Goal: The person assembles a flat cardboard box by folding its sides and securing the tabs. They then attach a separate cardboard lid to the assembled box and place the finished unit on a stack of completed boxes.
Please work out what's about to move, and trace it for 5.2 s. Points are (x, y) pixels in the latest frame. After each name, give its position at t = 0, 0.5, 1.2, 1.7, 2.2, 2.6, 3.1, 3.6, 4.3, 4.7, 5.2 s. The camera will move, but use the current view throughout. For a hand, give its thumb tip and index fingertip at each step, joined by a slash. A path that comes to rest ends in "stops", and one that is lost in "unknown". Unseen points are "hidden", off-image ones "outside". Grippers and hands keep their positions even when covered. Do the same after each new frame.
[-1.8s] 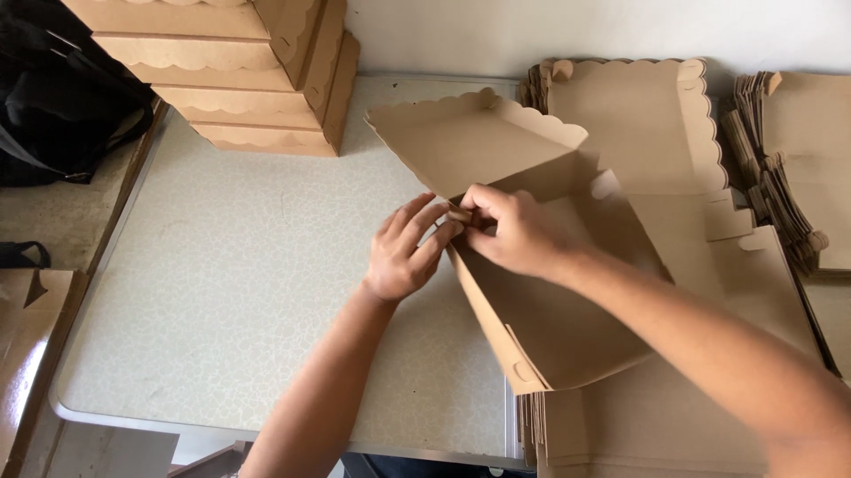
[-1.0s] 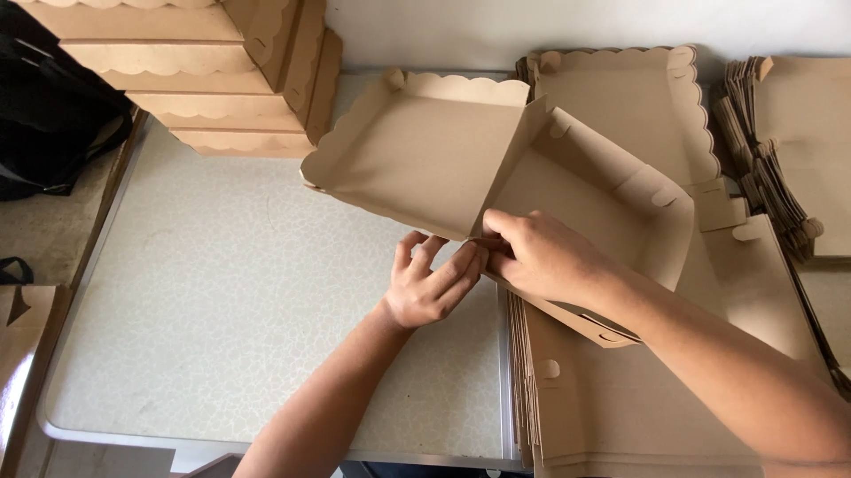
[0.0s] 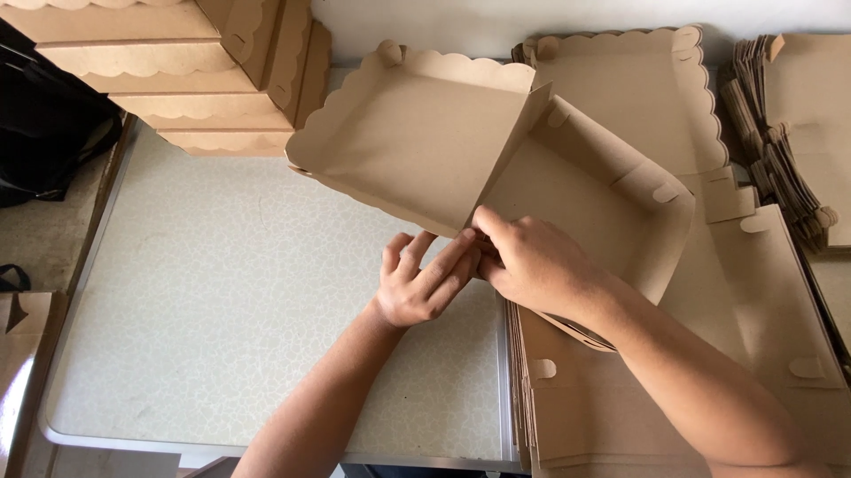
brown cardboard box with scalloped hinged lid: (512, 173) (512, 172) (509, 171) (508, 174) (509, 171) (514, 174) (507, 175) (507, 177) (520, 180) (522, 179) (494, 193)
left hand: (458, 248)/(468, 250) (456, 252)/(465, 254) (457, 247)/(466, 260) (463, 253)/(467, 263) (463, 255)/(467, 264) (454, 275)/(476, 258) (471, 263)/(485, 268) (473, 258)/(496, 250) (464, 252)/(489, 243) (459, 249)/(491, 244) (411, 236)/(427, 216)
right hand: (486, 262)/(479, 240) (492, 258)/(482, 243) (488, 256)/(476, 244) (494, 257)/(472, 245) (475, 249)/(473, 263) (482, 247)/(475, 261) (473, 251)/(473, 266) (472, 243)/(462, 258) (487, 256)/(494, 266) (482, 253)/(492, 261) (546, 197)/(541, 175)

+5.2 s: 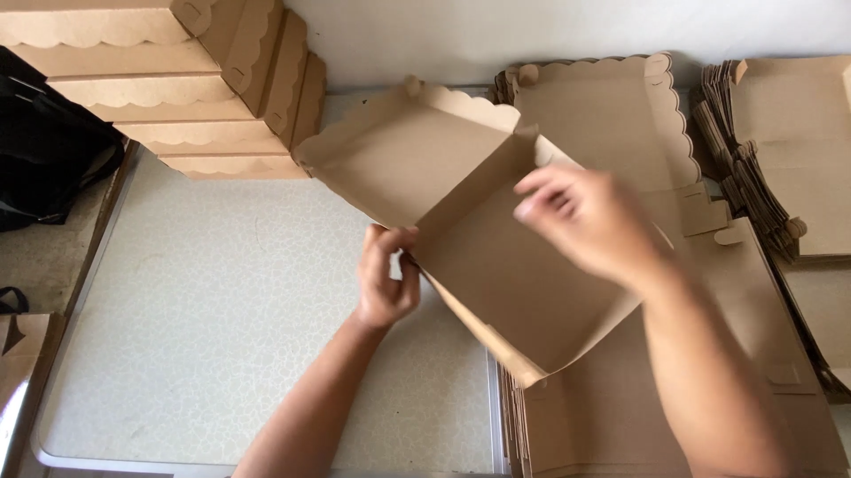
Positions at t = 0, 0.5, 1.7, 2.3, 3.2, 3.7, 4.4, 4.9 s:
brown cardboard box with scalloped hinged lid: (479, 210) (467, 217) (444, 253) (436, 246) (425, 250) (433, 236) (413, 245) (414, 242)
left hand: (401, 252)/(415, 232) (383, 224)/(388, 253) (483, 172)/(488, 173) (515, 164)/(497, 163) (508, 187)/(508, 175) (470, 175)/(487, 152) (490, 234)/(481, 203) (501, 240)/(489, 211)
right hand: (525, 212)/(521, 192) (551, 183)/(552, 173) (526, 213)/(508, 174) (516, 219)/(502, 202) (501, 222)/(496, 228) (531, 197)/(523, 187) (506, 206)/(507, 194) (503, 211)/(504, 197)

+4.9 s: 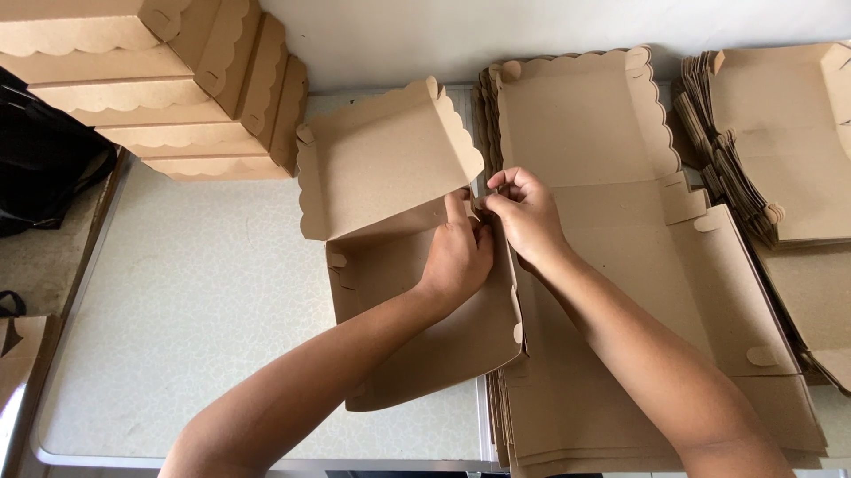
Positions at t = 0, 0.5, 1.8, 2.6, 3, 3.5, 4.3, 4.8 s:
left hand: (486, 232)/(474, 204) (490, 233)/(477, 208) (473, 210)/(481, 208) (475, 205)/(471, 214) (470, 204)/(468, 205) (471, 213)/(467, 209) (474, 203)/(487, 214) (474, 212)/(483, 225)
right hand: (488, 204)/(489, 190) (486, 199)/(485, 180) (490, 210)/(479, 178) (486, 207)/(479, 185) (478, 207)/(484, 192) (478, 203)/(478, 206) (487, 204)/(486, 207) (482, 206)/(487, 211)

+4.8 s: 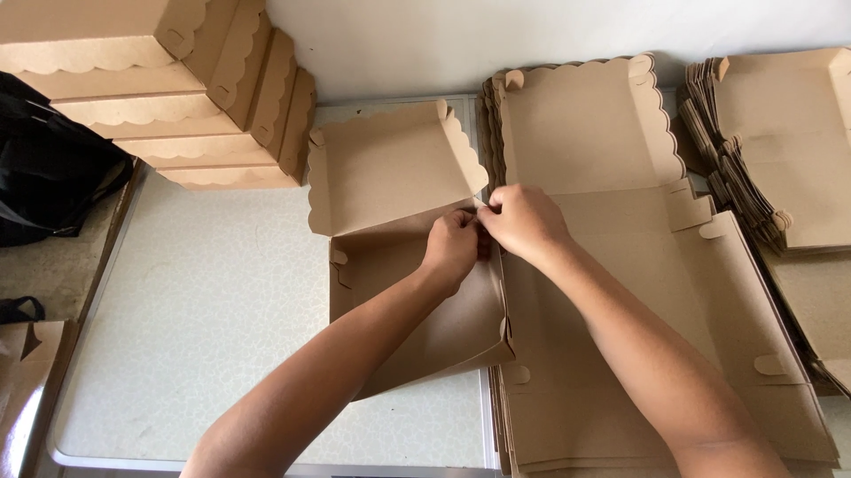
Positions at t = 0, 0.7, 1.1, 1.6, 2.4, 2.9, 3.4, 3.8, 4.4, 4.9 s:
brown cardboard box with scalloped hinged lid: (406, 232) (431, 212) (430, 211) (450, 217) (460, 228) (428, 182) (411, 197) (385, 198) (370, 205) (370, 205)
left hand: (477, 219)/(487, 232) (367, 179)/(373, 201) (310, 129)/(365, 133) (365, 180)/(359, 181) (394, 193)/(392, 175) (373, 158)/(262, 111) (444, 194)/(413, 156) (441, 204)/(441, 139) (444, 201)/(401, 162) (435, 203)/(412, 176)
right hand: (486, 213)/(491, 218) (521, 183)/(538, 205) (536, 184)/(549, 211) (539, 197)/(553, 219) (538, 154)/(545, 124) (551, 161)/(546, 152) (496, 184)/(482, 177) (483, 177)/(483, 177) (453, 182)/(459, 183) (447, 183)/(456, 183)

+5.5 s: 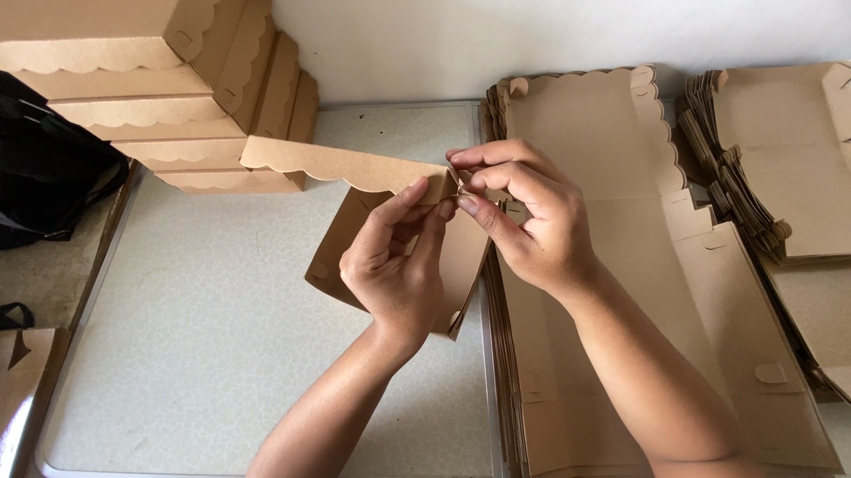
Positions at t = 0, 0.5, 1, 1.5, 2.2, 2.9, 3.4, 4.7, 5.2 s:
brown cardboard box with scalloped hinged lid: (383, 206) (381, 210) (380, 210) (364, 209) (349, 210) (347, 212) (346, 206) (423, 246) (417, 282)
left hand: (443, 205)/(416, 180) (451, 206)/(424, 184) (450, 209)/(421, 182) (442, 215)/(393, 187) (435, 210)/(399, 184) (444, 208)/(375, 169) (449, 210)/(352, 163) (372, 198)/(387, 179) (418, 222)/(427, 207)
right hand: (460, 193)/(469, 195) (459, 192)/(466, 196) (459, 193)/(465, 194) (452, 203)/(458, 201) (450, 208)/(451, 200) (425, 218)/(452, 168) (433, 215)/(446, 171) (556, 137)/(571, 75) (464, 279)/(482, 260)

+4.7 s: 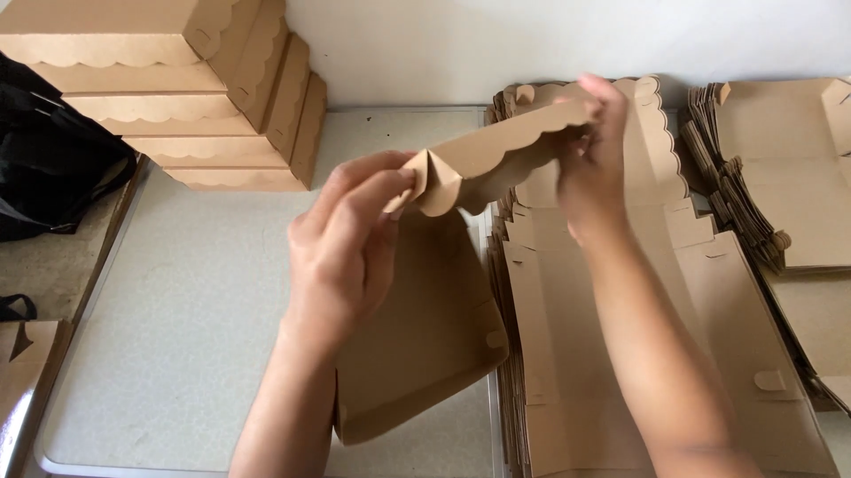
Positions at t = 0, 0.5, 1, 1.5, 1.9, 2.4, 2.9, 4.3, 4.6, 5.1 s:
brown cardboard box with scalloped hinged lid: (432, 246) (431, 279) (423, 279) (424, 284) (427, 283) (427, 275) (431, 278) (431, 283) (428, 261) (401, 234)
left hand: (388, 196)/(403, 178) (434, 221)/(442, 206) (449, 239)/(455, 230) (453, 240)/(456, 239) (461, 247)/(465, 251) (458, 239)/(468, 234) (463, 248)/(479, 237) (417, 230)/(423, 183) (335, 219)/(367, 177) (257, 185)/(245, 137)
right hand: (563, 143)/(580, 83) (478, 276)/(494, 259) (490, 246)/(498, 250) (477, 260)/(486, 266) (481, 262)/(486, 266) (495, 244)/(498, 224) (498, 238)/(481, 220) (481, 243)/(449, 234) (505, 249)/(481, 258) (504, 183)/(510, 128)

